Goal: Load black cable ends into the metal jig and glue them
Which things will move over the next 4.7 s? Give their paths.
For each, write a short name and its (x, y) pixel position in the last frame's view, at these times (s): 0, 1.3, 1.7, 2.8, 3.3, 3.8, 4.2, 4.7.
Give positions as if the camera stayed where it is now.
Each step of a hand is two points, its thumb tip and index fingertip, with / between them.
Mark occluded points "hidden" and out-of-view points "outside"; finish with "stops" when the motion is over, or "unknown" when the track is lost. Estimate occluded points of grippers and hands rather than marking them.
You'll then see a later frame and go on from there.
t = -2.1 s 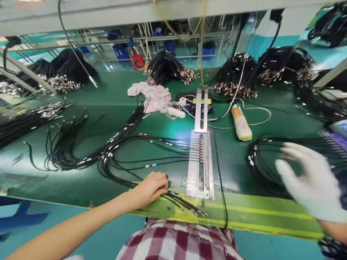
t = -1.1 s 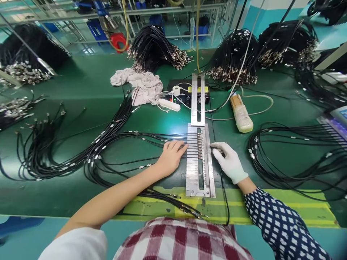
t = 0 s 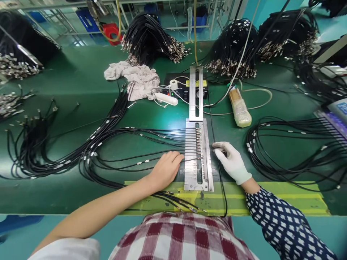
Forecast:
black cable with metal tip: hidden hidden hidden (156, 192) (161, 178) (178, 165) (181, 158) (183, 157)
left hand: (178, 163)/(183, 159) (182, 156)/(188, 157) (183, 156)/(189, 156) (155, 192)/(156, 194) (159, 176)/(158, 179) (176, 167)/(180, 164) (176, 161)/(187, 160) (177, 158)/(187, 159)

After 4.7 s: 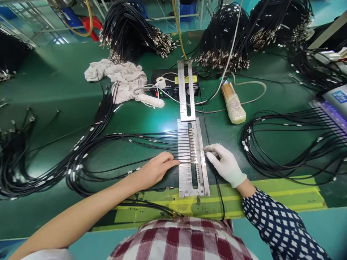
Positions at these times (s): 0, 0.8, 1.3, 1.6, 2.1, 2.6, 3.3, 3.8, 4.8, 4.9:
black cable with metal tip: hidden (159, 189) (165, 163) (176, 166) (178, 167) (171, 167) hidden hidden hidden hidden
black cable with metal tip: hidden hidden hidden hidden hidden (166, 211) (182, 171) (185, 169) (172, 171) (172, 171)
left hand: (169, 164)/(180, 163) (163, 179)/(168, 176) (159, 165)/(164, 164) (174, 167)/(183, 167) (176, 170)/(184, 168) (170, 200)/(174, 196) (185, 173)/(188, 173) (186, 172)/(190, 171) (174, 210)/(171, 210) (172, 210)/(168, 214)
right hand: (209, 153)/(204, 150) (210, 157)/(206, 154) (209, 157)/(206, 154) (209, 157)/(205, 155) (209, 156)/(205, 154) (209, 159)/(205, 157) (209, 159)/(204, 158) (209, 158)/(204, 158) (210, 163)/(206, 161) (209, 163)/(205, 161)

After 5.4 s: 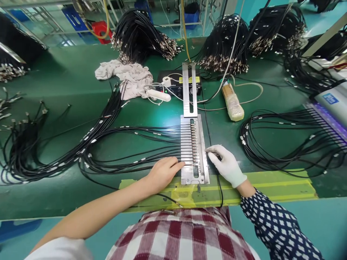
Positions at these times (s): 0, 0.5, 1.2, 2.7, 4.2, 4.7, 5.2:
black cable with metal tip: (163, 196) (163, 196) (163, 196) (183, 167) hidden hidden hidden
black cable with metal tip: hidden hidden hidden hidden (67, 158) (28, 119) outside
left hand: (178, 166)/(183, 165) (179, 166)/(185, 166) (174, 171)/(185, 165) (179, 172)/(189, 168) (60, 158)/(59, 158) (18, 118)/(14, 127) unknown

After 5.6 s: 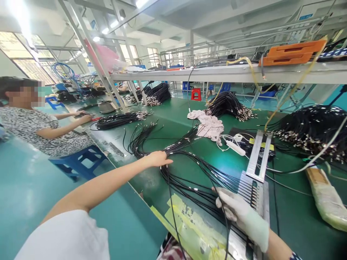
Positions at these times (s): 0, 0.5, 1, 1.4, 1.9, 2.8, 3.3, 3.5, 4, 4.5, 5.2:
black cable with metal tip: (169, 181) (179, 196) (193, 216) (206, 236) (206, 236) (206, 236) (206, 236) (206, 236) (206, 236) (206, 236) (228, 232)
black cable with metal tip: hidden (159, 141) (217, 142) (240, 183) (244, 182) (243, 177) (245, 178) (246, 178) (246, 178) (246, 178) (236, 177)
left hand: (177, 167)/(165, 169) (163, 139)/(159, 145) (221, 152)/(219, 154) (240, 188)/(241, 187) (242, 185)/(237, 186) (238, 176)/(242, 181) (239, 176)/(245, 182) (240, 176)/(245, 182) (241, 177)/(245, 182) (241, 178)/(244, 182) (249, 234)/(245, 226)

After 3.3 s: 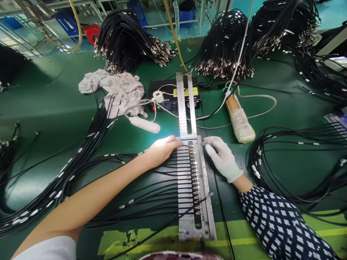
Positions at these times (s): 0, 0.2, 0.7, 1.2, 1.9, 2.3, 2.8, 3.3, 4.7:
tape-wrapped tube sleeve: (240, 119) (240, 119) (240, 119) (240, 119) (240, 119) (240, 119) (240, 119) (240, 119) (210, 186)
black cable with metal tip: (165, 226) (165, 226) (165, 226) (165, 226) (182, 201) (175, 204) (178, 207) (178, 208) hidden
black cable with metal tip: (179, 145) (179, 145) (180, 145) (180, 145) (170, 151) (170, 151) (170, 151) (170, 151) hidden
left hand: (174, 145)/(183, 146) (176, 145)/(183, 146) (176, 145)/(183, 146) (177, 146)/(182, 147) (194, 204)/(190, 197) (180, 221)/(185, 219) (169, 226)/(182, 220) (171, 224)/(184, 218) outside/(216, 219)
right hand: (207, 144)/(202, 147) (207, 145)/(202, 147) (207, 145)/(202, 146) (206, 145)/(203, 147) (214, 159)/(208, 157) (213, 167)/(209, 166) (212, 167)/(208, 166) (211, 168)/(207, 167) outside/(252, 184)

